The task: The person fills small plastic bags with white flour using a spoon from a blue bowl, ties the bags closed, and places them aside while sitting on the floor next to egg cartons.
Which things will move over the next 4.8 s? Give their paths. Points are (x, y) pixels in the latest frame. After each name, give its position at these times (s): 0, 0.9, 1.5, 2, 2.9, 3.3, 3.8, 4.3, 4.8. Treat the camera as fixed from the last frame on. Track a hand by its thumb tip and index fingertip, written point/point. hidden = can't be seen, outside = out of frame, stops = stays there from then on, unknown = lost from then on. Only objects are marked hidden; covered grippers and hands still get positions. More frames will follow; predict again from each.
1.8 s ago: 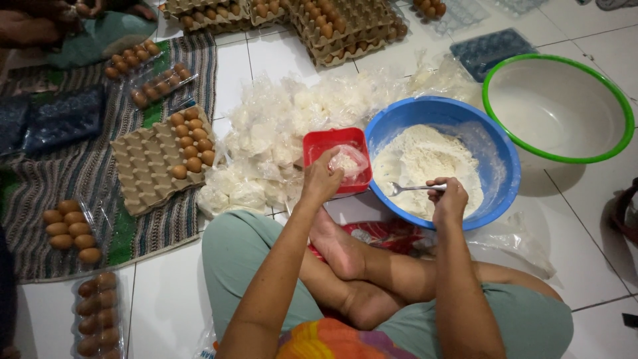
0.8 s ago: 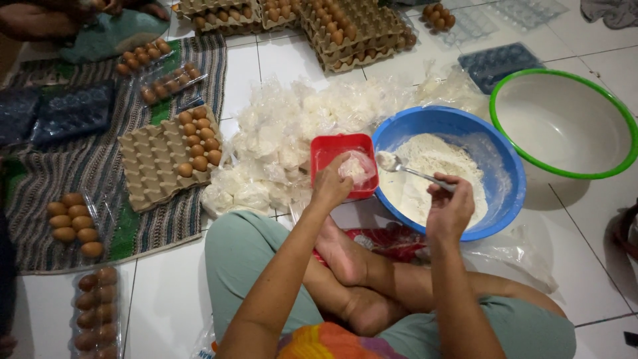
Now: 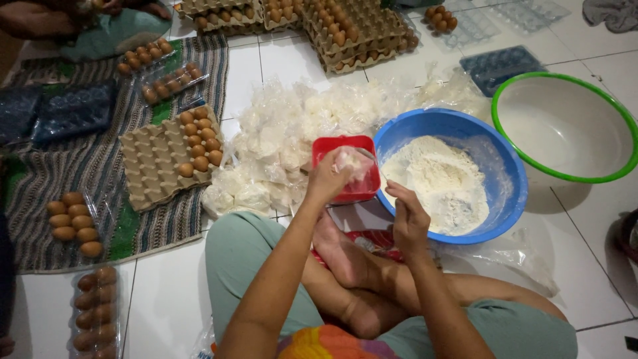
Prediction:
metal spoon: (375, 174) (421, 163) (429, 175) (437, 178) (421, 202) (417, 198) (420, 195) (414, 174) (370, 179)
left hand: (349, 171)/(342, 148) (339, 154)/(338, 151) (343, 171)/(340, 150) (348, 174)/(343, 155) (352, 179)/(353, 157) (355, 177)/(353, 158) (346, 177)/(348, 152) (347, 180)/(354, 157) (348, 178)/(354, 155)
right hand: (398, 196)/(388, 188) (463, 185)/(452, 178) (461, 184)/(449, 179) (464, 183)/(453, 181) (439, 189)/(427, 194) (444, 187)/(429, 192) (458, 192)/(448, 192) (463, 185)/(451, 185) (383, 200)/(374, 195)

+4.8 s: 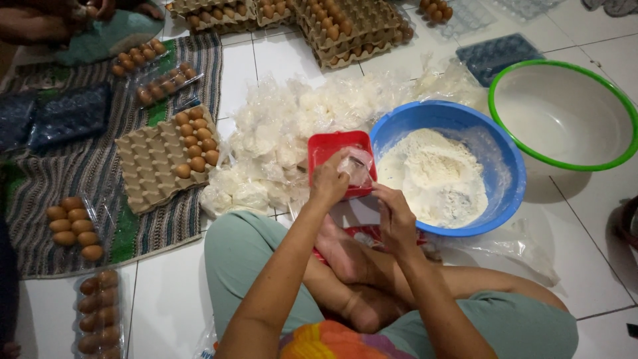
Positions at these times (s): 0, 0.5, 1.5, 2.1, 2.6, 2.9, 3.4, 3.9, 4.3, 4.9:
metal spoon: (367, 176) (427, 168) (408, 187) (412, 188) (416, 188) (421, 185) (396, 168) (376, 177) (415, 188) (407, 208)
left hand: (346, 175)/(352, 151) (348, 173)/(347, 151) (351, 174)/(349, 150) (350, 173)/(346, 151) (350, 172)/(348, 151) (349, 172)/(348, 149) (350, 174)/(351, 150) (352, 174)/(354, 147) (342, 168)/(340, 144) (349, 162)/(346, 144)
right hand: (381, 196)/(372, 191) (454, 178)/(443, 176) (427, 182)/(416, 183) (446, 181)/(432, 182) (452, 185)/(444, 184) (459, 185)/(451, 184) (444, 175)/(428, 175) (399, 194)/(388, 189) (422, 192)/(416, 190) (401, 210)/(405, 202)

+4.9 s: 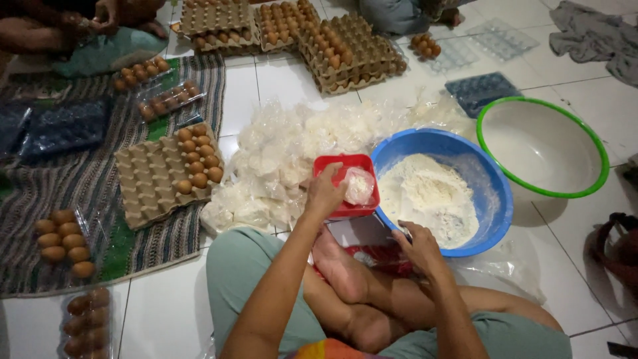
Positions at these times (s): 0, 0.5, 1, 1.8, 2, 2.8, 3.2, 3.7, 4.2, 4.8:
small clear plastic bag of flour: (358, 186) (358, 195) (354, 200) (358, 197) (358, 194) (356, 200) (354, 195) (350, 192) (356, 187) (353, 185)
left hand: (346, 183)/(343, 166) (347, 191)/(348, 179) (340, 195)/(343, 190) (350, 184)/(348, 178) (347, 185)/(338, 174) (349, 191)/(346, 168) (343, 195)/(338, 182) (340, 183)/(333, 174) (347, 187)/(346, 174) (339, 189)/(349, 174)
right hand: (394, 232)/(398, 224) (409, 219)/(407, 219) (367, 197)/(369, 191) (373, 189)/(381, 196) (372, 184)/(378, 180) (356, 186)/(359, 183) (360, 187)/(363, 175) (363, 185)/(362, 171) (370, 180)/(368, 173) (367, 182)/(359, 174)

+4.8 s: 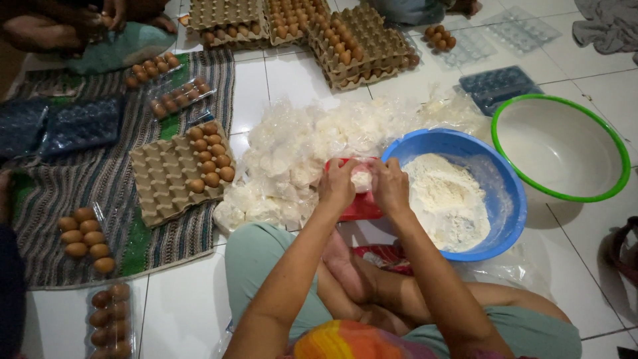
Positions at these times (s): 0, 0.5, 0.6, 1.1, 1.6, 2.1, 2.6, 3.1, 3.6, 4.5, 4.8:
metal spoon: hidden hidden hidden hidden (416, 235) (432, 195) (416, 180) (403, 189) (415, 194) (423, 204) (415, 212)
left hand: (347, 183)/(358, 167) (350, 185)/(362, 171) (347, 185)/(358, 172) (353, 191)/(361, 175) (362, 202)/(372, 181) (363, 198)/(367, 175) (349, 194)/(351, 171) (358, 192)/(359, 169) (360, 189)/(359, 165) (354, 185)/(359, 159) (350, 187)/(358, 162)
right hand: (376, 176)/(368, 167) (372, 180)/(367, 165) (377, 177)/(374, 171) (404, 184)/(394, 169) (405, 245)/(408, 234) (444, 194)/(436, 195) (425, 176)/(420, 177) (416, 185)/(408, 188) (435, 192)/(424, 193) (447, 201)/(434, 202) (431, 202)/(419, 207)

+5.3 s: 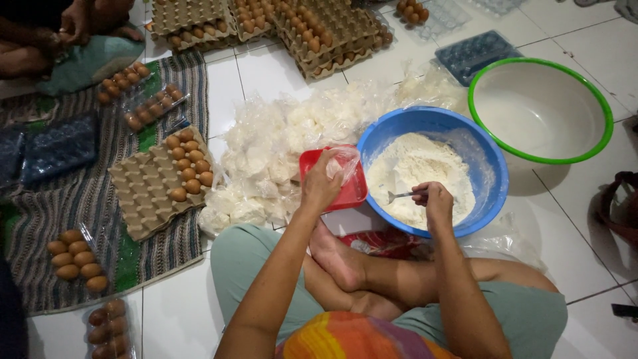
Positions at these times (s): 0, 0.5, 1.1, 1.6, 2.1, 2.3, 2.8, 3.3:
metal spoon: (407, 194) (413, 174) (373, 171) (356, 171) (411, 156) (416, 175) (403, 182) (462, 178)
left hand: (340, 178)/(341, 152) (338, 180)/(345, 152) (338, 181)/(340, 156) (327, 183)/(339, 158) (336, 176)/(336, 173) (337, 175)/(333, 174) (336, 177)/(337, 159) (338, 177)/(338, 160)
right hand: (432, 184)/(418, 188) (457, 172)/(444, 174) (412, 166)/(395, 169) (367, 177)/(362, 176) (451, 160)/(432, 162) (438, 168)/(427, 172) (409, 181)/(404, 183) (471, 173)/(466, 180)

